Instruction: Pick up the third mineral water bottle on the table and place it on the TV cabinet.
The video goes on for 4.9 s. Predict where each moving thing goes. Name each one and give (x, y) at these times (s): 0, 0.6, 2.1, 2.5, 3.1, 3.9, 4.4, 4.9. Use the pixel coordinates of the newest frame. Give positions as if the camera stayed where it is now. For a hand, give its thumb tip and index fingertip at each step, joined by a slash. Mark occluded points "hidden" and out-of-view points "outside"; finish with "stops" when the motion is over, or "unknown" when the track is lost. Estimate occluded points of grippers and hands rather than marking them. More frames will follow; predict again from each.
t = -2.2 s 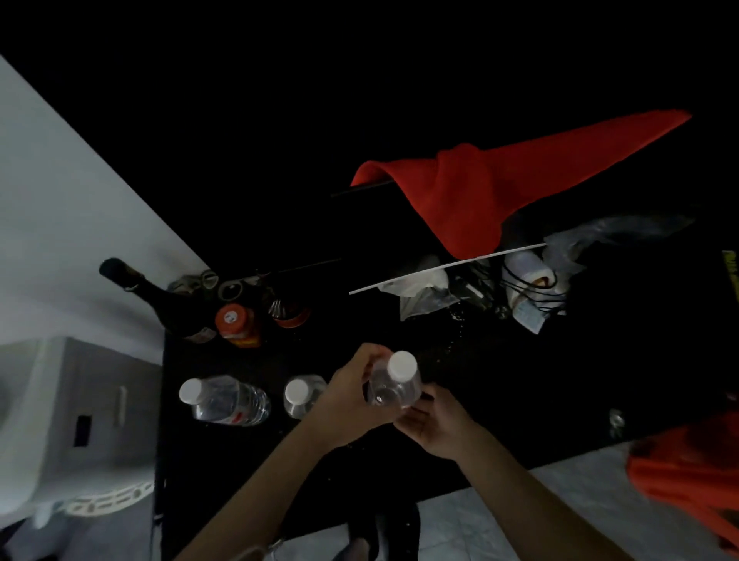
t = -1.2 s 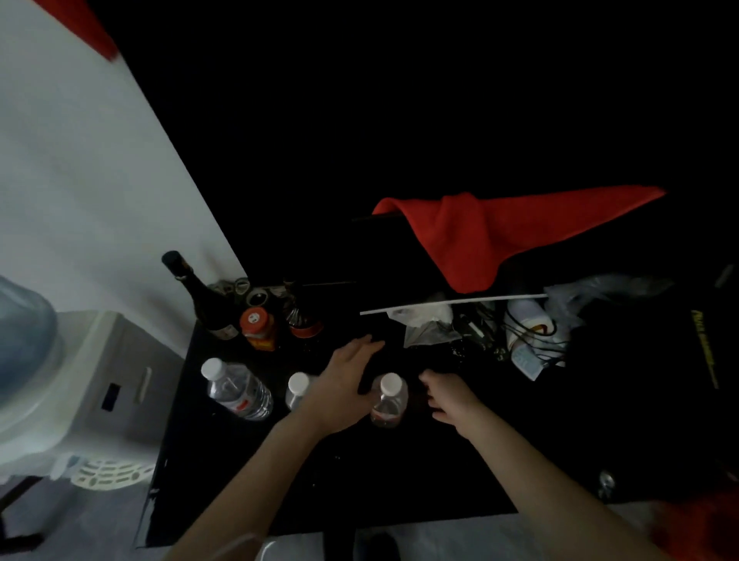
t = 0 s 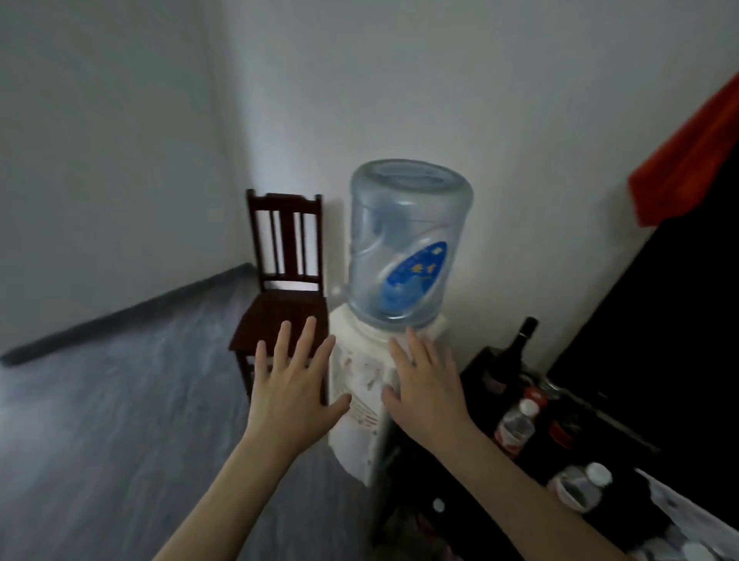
left hand: (351, 395)/(330, 333) outside unknown
right hand: (383, 384)/(392, 334) (38, 484)/(11, 422) unknown

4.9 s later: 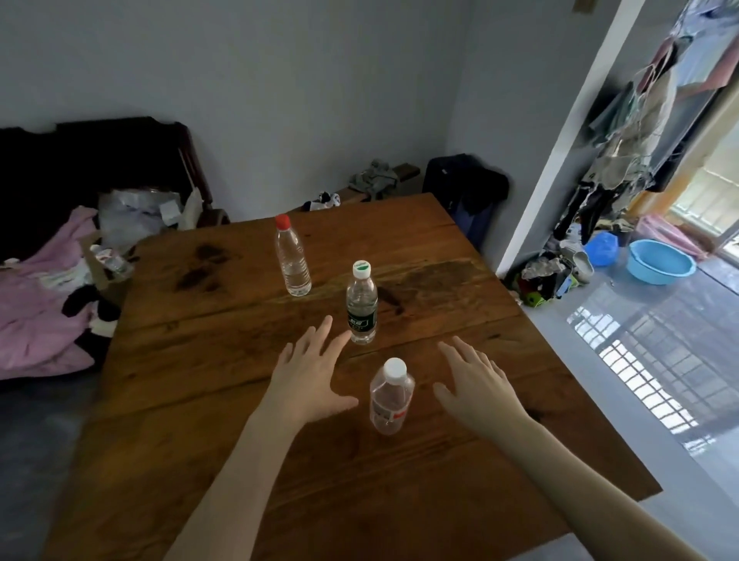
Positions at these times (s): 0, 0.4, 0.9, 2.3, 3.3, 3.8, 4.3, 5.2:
clear water bottle with white cap and red-white label: (390, 398) (390, 398) (397, 365) (588, 384) outside hidden hidden hidden
left hand: (357, 398)/(347, 324) (371, 424)/(390, 345) (408, 378)/(399, 326) (597, 412)/(608, 343) outside unknown
right hand: (436, 383)/(441, 339) (426, 372)/(427, 333) (426, 382)/(428, 351) (576, 398)/(533, 408) outside unknown

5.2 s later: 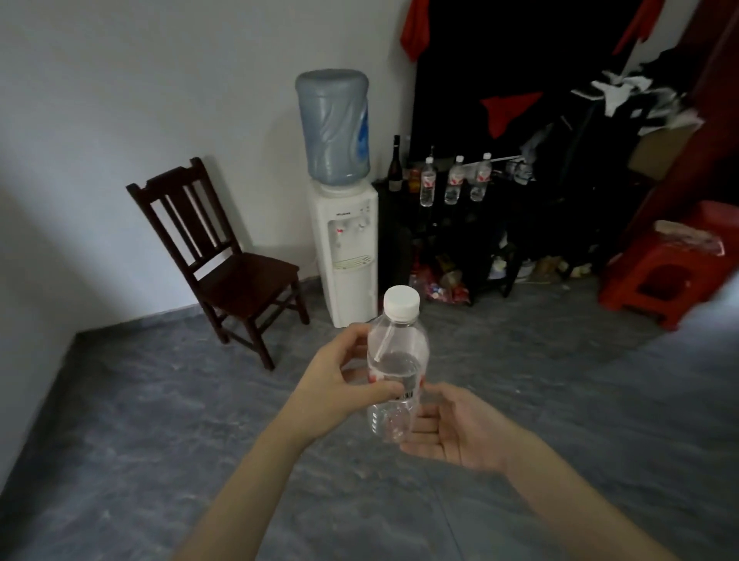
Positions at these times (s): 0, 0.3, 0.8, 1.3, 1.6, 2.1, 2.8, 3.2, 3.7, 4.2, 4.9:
clear water bottle with white cap and red-white label: (396, 369) (434, 317) (414, 221) (422, 181) (441, 157) (432, 150) (411, 144) (403, 171) (408, 178) stops
left hand: (399, 387)/(389, 338) (437, 333)/(425, 296) (420, 233)/(410, 211) (425, 189)/(419, 177) (444, 164)/(437, 153) (434, 156)/(426, 147) (414, 151)/(408, 143) (409, 164)/(403, 152) (411, 184)/(406, 177) (404, 183)/(392, 168) (412, 161)/(399, 144)
right hand: (419, 390)/(400, 416) (452, 349)/(428, 375) (433, 257)/(412, 280) (435, 216)/(418, 238) (450, 192)/(436, 210) (440, 174)/(431, 193) (415, 169)/(410, 182) (411, 185)/(406, 194) (415, 196)/(412, 193) (414, 173)/(419, 173) (419, 147)/(415, 133)

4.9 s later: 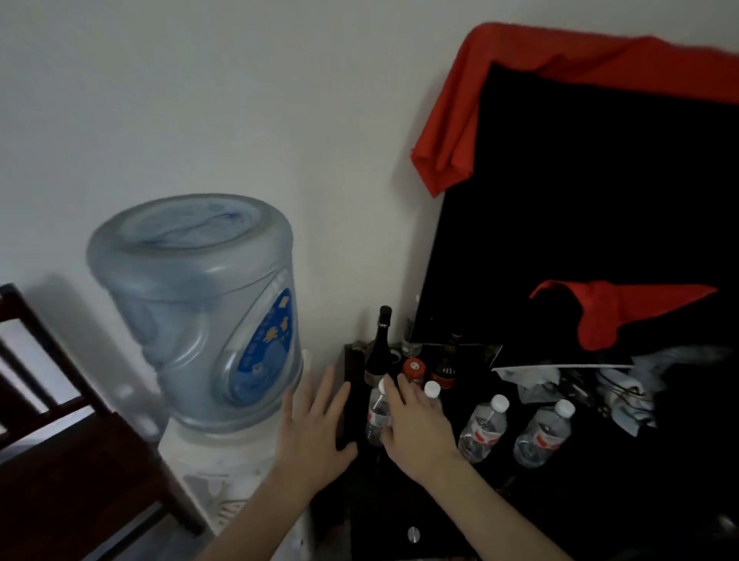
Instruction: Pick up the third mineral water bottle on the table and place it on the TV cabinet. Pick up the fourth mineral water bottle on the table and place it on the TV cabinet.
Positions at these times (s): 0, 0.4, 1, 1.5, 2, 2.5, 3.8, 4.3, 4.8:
left hand: (357, 450)/(345, 384) (263, 512)/(240, 434) outside/(31, 504) unknown
right hand: (383, 421)/(387, 372) (291, 495)/(299, 421) (151, 548)/(133, 471) outside unknown

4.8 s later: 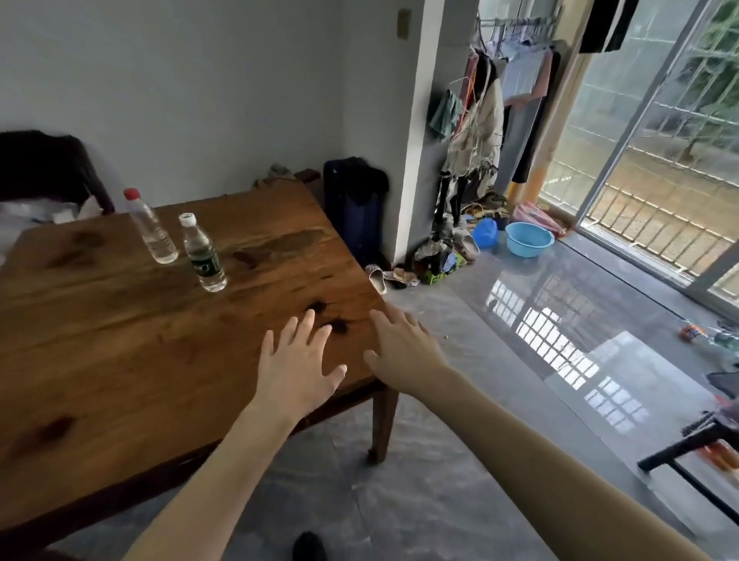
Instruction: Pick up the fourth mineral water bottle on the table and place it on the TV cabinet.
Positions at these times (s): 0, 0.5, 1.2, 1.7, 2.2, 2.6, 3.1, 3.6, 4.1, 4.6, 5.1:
clear water bottle with green label and white-green cap: (203, 254) (203, 254) (203, 254) (203, 254) (202, 252) (203, 241) (225, 230) (232, 205) (248, 219) (323, 238) (481, 330)
left hand: (345, 362)/(327, 317) (279, 301)/(262, 275) (216, 290)/(195, 278) (207, 275)/(180, 262) (213, 255)/(196, 239) (215, 240)/(200, 224) (236, 234)/(224, 210) (245, 210)/(231, 183) (253, 226)/(256, 197) (321, 249)/(339, 211) (488, 356)/(513, 299)
right hand: (367, 351)/(373, 311) (290, 297)/(295, 268) (237, 280)/(236, 262) (231, 276)/(230, 259) (228, 278)/(228, 263) (240, 268)/(238, 275) (245, 256)/(236, 273) (264, 242)/(253, 260) (280, 258)/(266, 275) (348, 283)/(333, 296) (491, 390)/(461, 390)

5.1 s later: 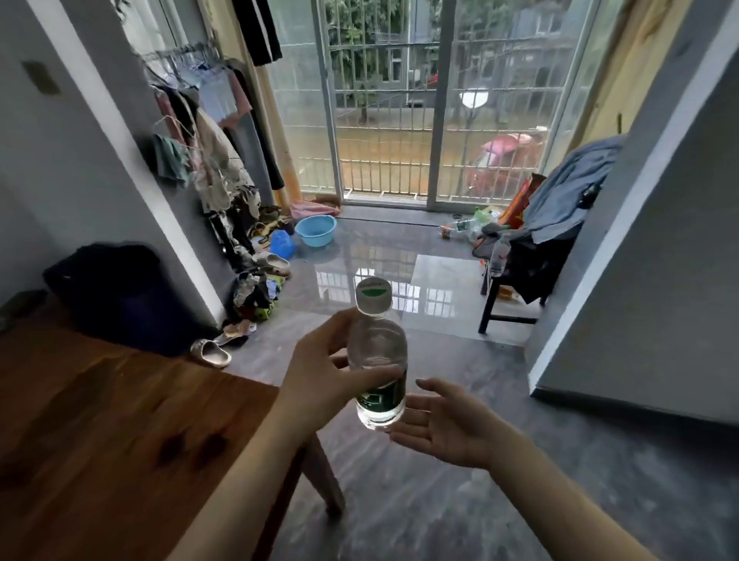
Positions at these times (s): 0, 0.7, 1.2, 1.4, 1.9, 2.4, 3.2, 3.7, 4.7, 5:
clear water bottle with green label and white-green cap: (378, 359) (692, 410) outside outside hidden hidden hidden hidden hidden hidden
left hand: (402, 379)/(384, 316) (723, 450)/(723, 379) outside outside unknown
right hand: (407, 390)/(385, 407) (684, 467)/(622, 464) outside outside unknown

